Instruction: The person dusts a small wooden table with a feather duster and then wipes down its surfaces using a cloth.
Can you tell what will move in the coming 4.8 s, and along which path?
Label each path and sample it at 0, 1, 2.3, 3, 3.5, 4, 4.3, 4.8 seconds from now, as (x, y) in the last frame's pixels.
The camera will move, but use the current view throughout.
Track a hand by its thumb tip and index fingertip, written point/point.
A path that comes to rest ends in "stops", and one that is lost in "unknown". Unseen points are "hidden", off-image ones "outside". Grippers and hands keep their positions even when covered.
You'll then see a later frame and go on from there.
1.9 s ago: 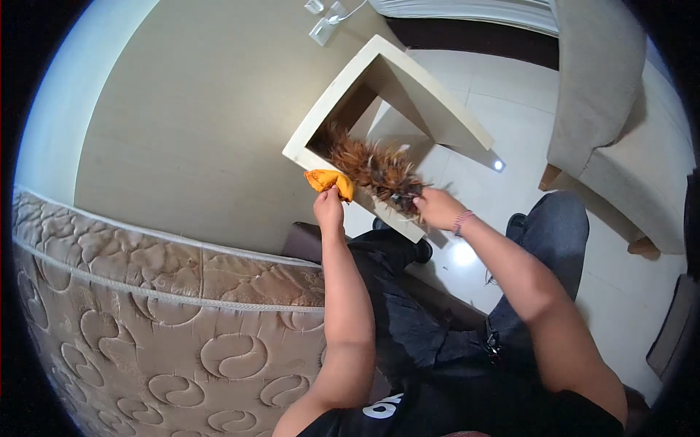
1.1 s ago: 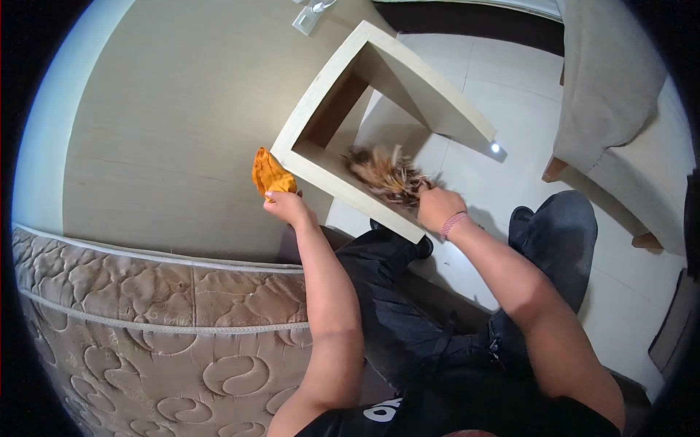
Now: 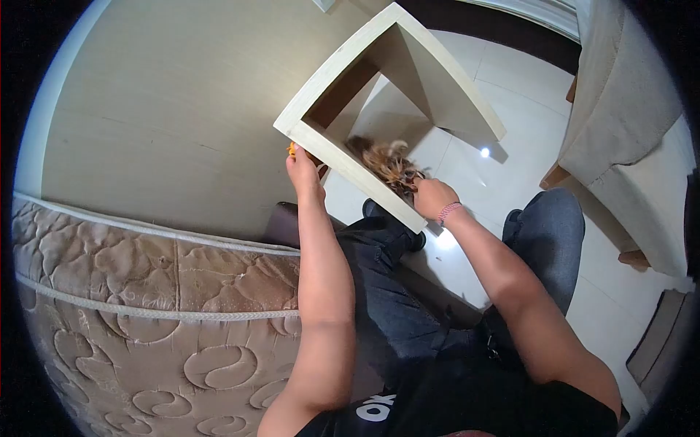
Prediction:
brown feather duster: (396, 169) (405, 186) (413, 191) (420, 193) (420, 184) (414, 173) (411, 175) (419, 173)
orange cloth: (292, 150) (300, 150) (318, 143) (338, 149) (328, 125) (327, 113) (333, 119) (355, 127)
small cream wooden table: (377, 107) (373, 103) (401, 105) (416, 110) (411, 96) (408, 95) (416, 109) (441, 121)
left hand: (295, 143)/(304, 147) (353, 141)/(314, 152) (363, 154)/(328, 148) (376, 159)/(348, 149) (365, 137)/(342, 132) (361, 120)/(339, 118) (363, 127)/(340, 125) (383, 136)/(358, 135)
right hand: (420, 192)/(421, 191) (428, 225)/(435, 222) (423, 219)/(430, 212) (433, 228)/(438, 218) (433, 221)/(439, 211) (427, 209)/(433, 200) (419, 220)/(425, 206) (427, 212)/(433, 202)

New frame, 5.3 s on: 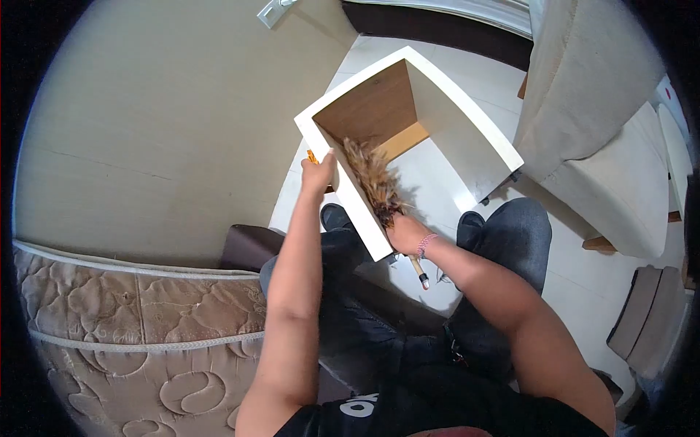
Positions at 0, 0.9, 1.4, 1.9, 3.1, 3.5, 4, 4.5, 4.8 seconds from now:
brown feather duster: (381, 193) (367, 189) (369, 176) (378, 194) (380, 186) (387, 199) (377, 170) (422, 162) (390, 199)
orange cloth: (313, 158) (277, 183) (278, 179) (274, 191) (306, 185) (313, 185) (324, 178) stops
left hand: (330, 153)/(315, 159) (257, 173)/(266, 175) (266, 165)/(267, 164) (263, 178)/(260, 178) (295, 158)/(296, 158) (306, 157)/(305, 157) (320, 152)/(319, 151) stops
right hand: (390, 227)/(396, 223) (393, 218)/(401, 214) (402, 214)/(401, 201) (394, 230)/(396, 218) (403, 230)/(405, 225) (401, 238)/(405, 230) (406, 201)/(411, 192) (437, 199)/(446, 193) (412, 231)/(419, 223)

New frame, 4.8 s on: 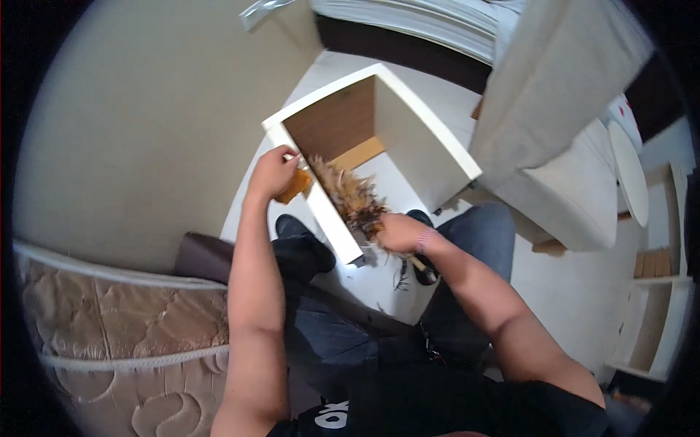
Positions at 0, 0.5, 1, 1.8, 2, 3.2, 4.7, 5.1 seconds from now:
brown feather duster: (359, 204) (406, 138) (435, 148) (399, 134) (395, 137) (436, 152) (439, 140) (441, 186)
orange cloth: (294, 186) (297, 191) (296, 194) (301, 198) (301, 199) (302, 196) (288, 202) (291, 205)
left hand: (295, 158)/(294, 155) (303, 163)/(298, 166) (299, 165)/(295, 167) (306, 172)/(303, 172) (307, 172)/(304, 172) (311, 168)/(306, 167) (292, 173)/(288, 172) (297, 177)/(294, 175)
right hand: (381, 235)/(385, 228) (451, 174)/(443, 157) (477, 155)/(471, 152) (437, 147)/(437, 146) (436, 148)/(435, 146) (475, 168)/(475, 163) (482, 179)/(475, 163) (487, 223)/(478, 203)

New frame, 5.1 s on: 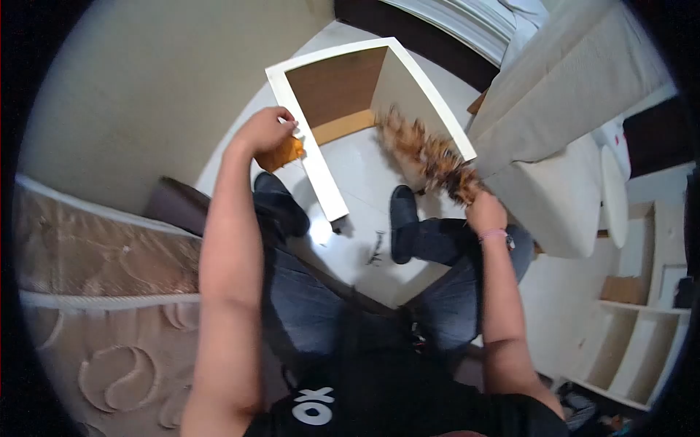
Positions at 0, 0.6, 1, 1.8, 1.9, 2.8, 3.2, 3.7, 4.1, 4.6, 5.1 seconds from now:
brown feather duster: (435, 162) (425, 137) (404, 147) (367, 170) (366, 181) (392, 107) (380, 71) (379, 48) (384, 38) (426, 39) (377, 39)
orange cloth: (282, 153) (283, 150) (290, 148) (289, 146) (289, 145) (289, 157) (295, 154) stops
left hand: (295, 124)/(291, 124) (293, 118)/(290, 119) (300, 120)/(296, 118) (298, 116)/(294, 115) (299, 115)/(295, 114) (301, 128)/(296, 126) (309, 125)/(303, 124) (308, 126)/(303, 123) unknown
right hand: (476, 206)/(469, 186) (458, 187)/(460, 177) (433, 173)/(431, 180) (383, 200)/(382, 207) (379, 203)/(379, 210) (424, 134)/(414, 123) (448, 70)/(413, 71) (398, 27)/(396, 29) (423, 20)/(416, 25) (505, 32)/(488, 28) (431, 12)/(432, 16)

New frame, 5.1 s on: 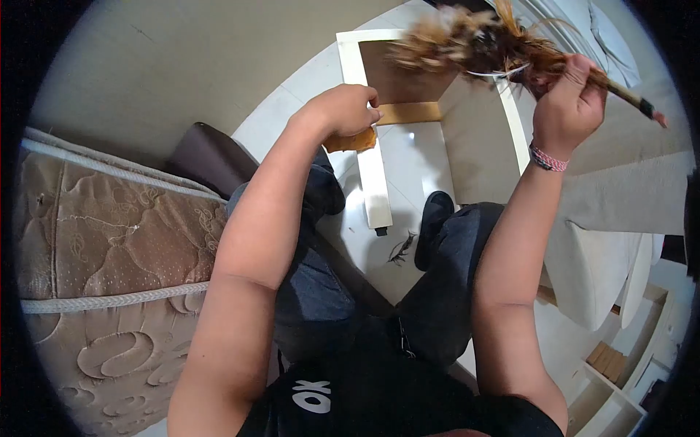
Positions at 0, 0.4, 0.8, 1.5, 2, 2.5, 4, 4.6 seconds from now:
brown feather duster: (492, 49) (454, 44) (457, 48) (522, 62) (474, 80) (463, 69) (434, 84) (507, 94)
right hand: (568, 50)/(562, 51) (521, 26)/(522, 28) (501, 29)/(508, 33) (582, 62)/(582, 67) (525, 56)/(521, 63) (514, 56)/(503, 71) (446, 73)/(446, 86) (546, 90)/(535, 100)

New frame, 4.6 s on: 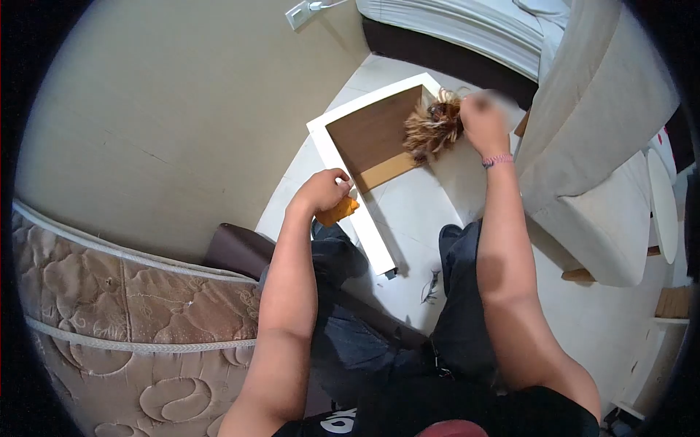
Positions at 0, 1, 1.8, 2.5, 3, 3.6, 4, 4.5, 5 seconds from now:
brown feather duster: (440, 120) (418, 123) (359, 129) (356, 151) (356, 130) (361, 141) (405, 124) (368, 150) (392, 137)
right hand: (467, 97)/(467, 110) (440, 100)/(450, 107) (404, 107)/(403, 115) (371, 130)/(376, 138) (376, 111)/(373, 121) (373, 131)/(375, 134) (408, 114)/(411, 119) (390, 138)/(385, 144) (397, 137)/(403, 142)

